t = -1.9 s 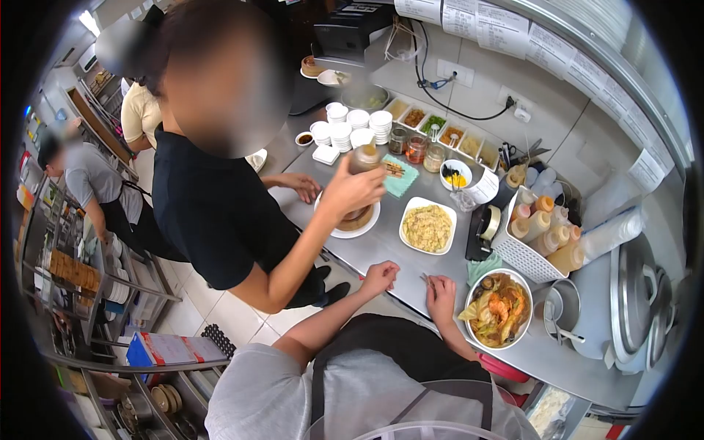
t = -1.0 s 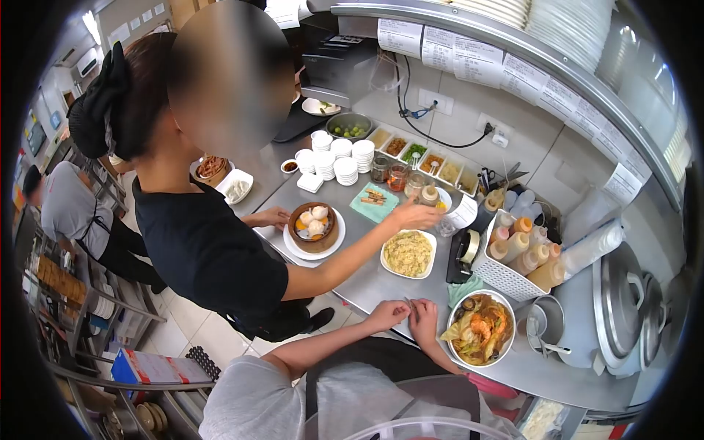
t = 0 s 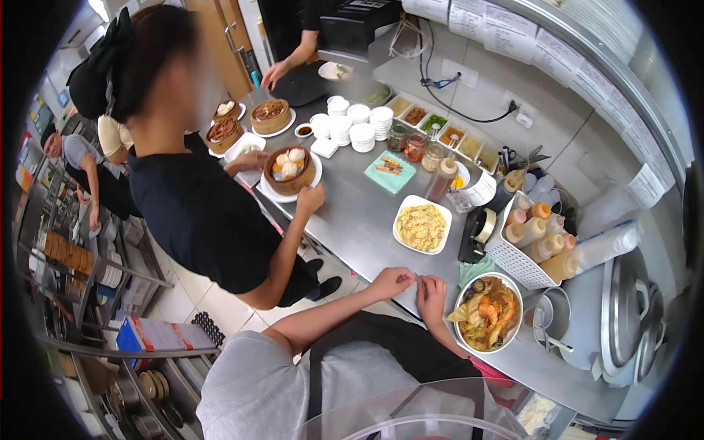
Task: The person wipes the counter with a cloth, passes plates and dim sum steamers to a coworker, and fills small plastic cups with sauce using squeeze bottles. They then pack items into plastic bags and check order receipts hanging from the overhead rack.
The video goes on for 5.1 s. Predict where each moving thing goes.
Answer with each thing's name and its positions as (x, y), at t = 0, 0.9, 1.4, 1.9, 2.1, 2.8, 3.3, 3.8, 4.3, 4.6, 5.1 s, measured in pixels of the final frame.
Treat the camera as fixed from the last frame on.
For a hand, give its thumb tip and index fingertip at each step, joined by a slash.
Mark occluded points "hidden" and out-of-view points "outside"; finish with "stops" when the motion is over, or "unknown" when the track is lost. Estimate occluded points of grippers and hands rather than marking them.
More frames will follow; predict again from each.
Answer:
brown wooden clothespin: (419, 279) (426, 274) (382, 245) (318, 108) (306, 93) (295, 99) (299, 95) hidden hidden hidden hidden
left hand: (411, 282)/(412, 280) (400, 297)/(400, 296) (230, 222)/(233, 215) (199, 113)/(194, 95) (211, 102)/(206, 85) unknown
right hand: (421, 288)/(423, 278) (428, 282)/(432, 273) (373, 253)/(394, 235) (322, 106)/(327, 100) (311, 90)/(313, 88) (301, 103)/(304, 102) (296, 108)/(299, 108) (305, 102)/(310, 102) (301, 83)/(302, 84) (305, 118)/(306, 118) (334, 245)/(336, 242)

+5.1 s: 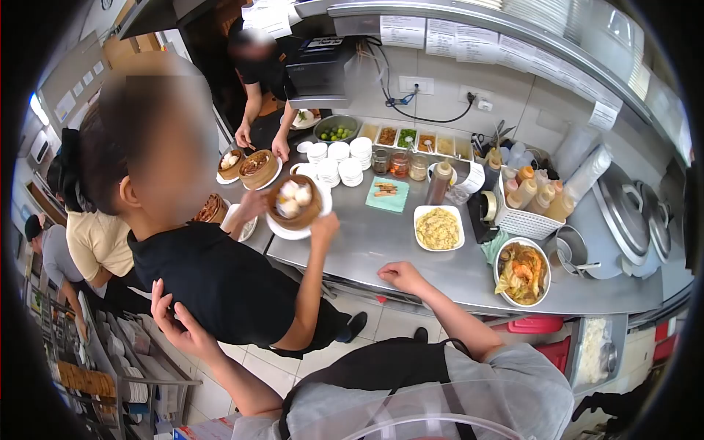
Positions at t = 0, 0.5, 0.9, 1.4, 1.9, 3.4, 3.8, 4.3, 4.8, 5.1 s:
white paper order receipt: (403, 31) (403, 31) (403, 40) outside outside hidden hidden hidden hidden hidden
left hand: (175, 304)/(169, 295) (248, 368)/(241, 355) (455, 182)/(450, 158) outside outside unknown
right hand: (381, 275)/(380, 273) (412, 174)/(406, 164) (394, 57)/(391, 60) (456, 122)/(447, 121) (522, 175)/(517, 175) unknown

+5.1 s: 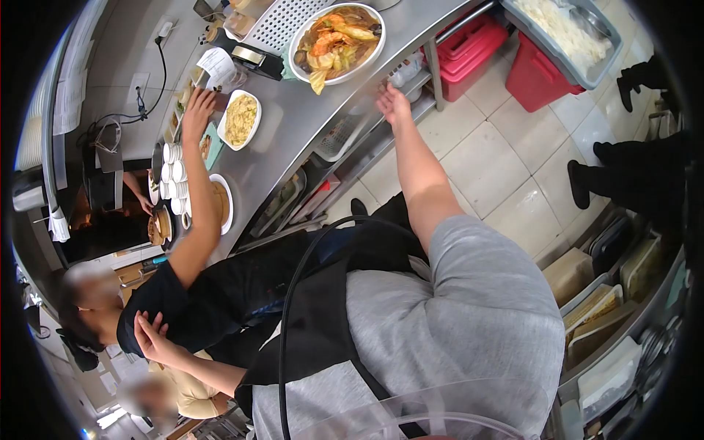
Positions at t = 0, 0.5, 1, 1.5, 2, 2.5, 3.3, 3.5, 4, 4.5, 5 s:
brown wooden clothespin: hidden hidden (200, 164) (212, 184) (206, 183) (159, 197) hidden hidden hidden hidden hidden
right hand: (388, 82)/(384, 84) (383, 124)/(382, 131) (196, 160)/(203, 157) (208, 174)/(214, 174) (216, 193)/(219, 191) (172, 204)/(174, 204) (143, 228)/(145, 227) (135, 219)/(134, 217) (85, 114)/(91, 88) (83, 120)/(90, 91) (88, 131)/(87, 124)

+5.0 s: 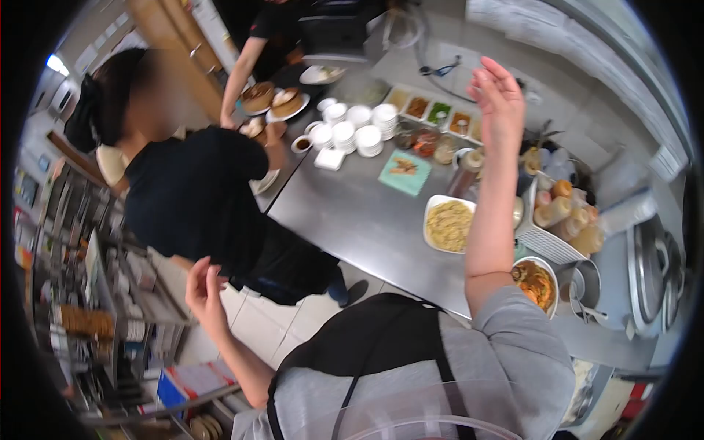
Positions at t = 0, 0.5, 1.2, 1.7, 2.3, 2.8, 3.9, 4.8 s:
left hand: (212, 269)/(207, 258) (199, 273)/(197, 268) (149, 300)/(156, 296) (157, 300)/(161, 291) (216, 335)/(209, 314) (251, 313)/(241, 303) (281, 378)/(263, 358) (289, 385)/(270, 367)
right hand: (483, 74)/(486, 61) (336, 177)/(332, 176) (347, 176)/(347, 172) (575, 69)/(572, 65) (438, 268)/(433, 258) (470, 321)/(467, 317) (480, 326)/(488, 315) (470, 313)/(474, 307)

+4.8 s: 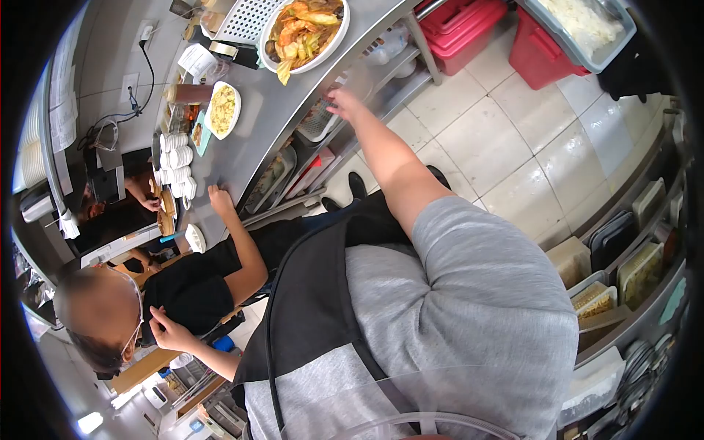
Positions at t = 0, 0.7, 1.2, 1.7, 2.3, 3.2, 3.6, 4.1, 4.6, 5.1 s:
brown wooden clothespin: hidden hidden hidden (287, 161) (177, 211) (190, 239) (192, 241) (197, 230) stops
left hand: (152, 308)/(161, 310) (184, 250)/(190, 254) (191, 247)/(195, 253) (146, 312)/(148, 313) (156, 344)/(165, 347) (171, 356)/(180, 360) (172, 354)/(180, 358) (169, 352)/(177, 354) (160, 343)/(164, 341) (162, 340)/(168, 339)
right hand: (329, 96)/(329, 89) (317, 106)/(318, 99) (324, 108)/(326, 102) (289, 157)/(285, 155) (178, 207)/(177, 206) (188, 232)/(189, 232) (190, 237)/(190, 235) (195, 224)/(195, 222) (185, 225)/(187, 226) (201, 221)/(202, 222)

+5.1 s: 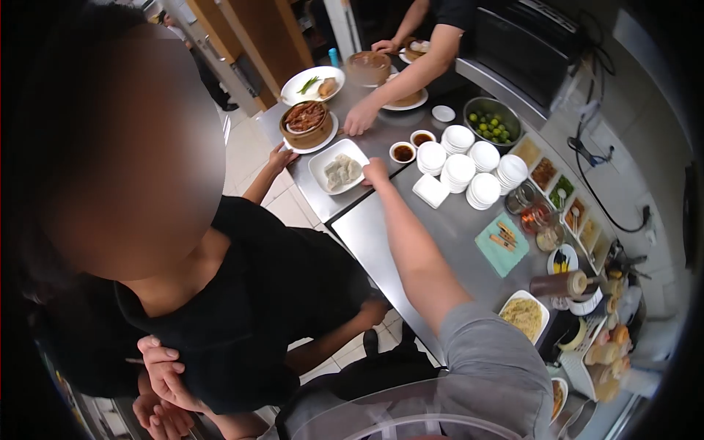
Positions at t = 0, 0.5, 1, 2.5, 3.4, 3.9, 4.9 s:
white square bowl of dumplings: (340, 167) (405, 266) (444, 384) (522, 363) hidden hidden (527, 397)
left hand: (169, 373)/(180, 374) (172, 403)/(180, 396) (404, 416)/(404, 415) (476, 356)/(487, 334) (592, 427)/(594, 419) (607, 429)/(604, 425) (494, 400)/(502, 382)
right hand: (365, 169)/(364, 166) (434, 246)/(429, 240) (555, 306)/(576, 307) (495, 368)/(528, 347) (585, 432)/(592, 426) (597, 436)/(598, 428) (585, 376)/(597, 357)

